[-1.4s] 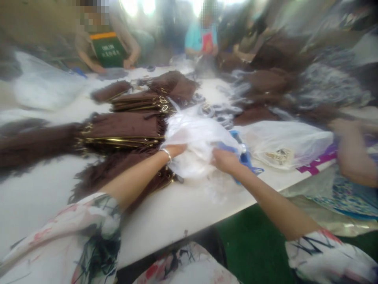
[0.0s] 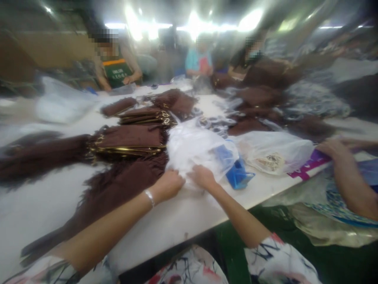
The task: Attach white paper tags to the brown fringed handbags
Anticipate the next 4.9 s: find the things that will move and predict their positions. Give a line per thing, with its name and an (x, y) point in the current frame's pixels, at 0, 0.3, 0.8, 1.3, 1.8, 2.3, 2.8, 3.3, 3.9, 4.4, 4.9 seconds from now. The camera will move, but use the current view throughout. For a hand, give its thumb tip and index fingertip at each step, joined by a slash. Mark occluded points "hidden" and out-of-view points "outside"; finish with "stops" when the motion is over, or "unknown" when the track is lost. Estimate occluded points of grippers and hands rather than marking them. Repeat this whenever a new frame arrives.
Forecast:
translucent plastic bag of white paper strips: (198, 154) (200, 154) (200, 153) (201, 152) (204, 156) (207, 149) stops
thin white paper strip: hidden hidden hidden hidden (190, 229) outside outside outside outside outside outside
brown handbag wrist strap with gold clasp: (41, 254) (41, 254) (41, 254) (41, 254) (41, 254) (41, 254) (41, 254) outside outside outside outside

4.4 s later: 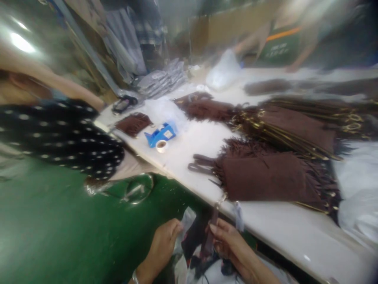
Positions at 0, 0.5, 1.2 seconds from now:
thin white paper strip: (184, 229) (195, 229) (182, 228)
left hand: (183, 226)/(184, 234) (191, 229)/(195, 226) (183, 224)/(186, 231)

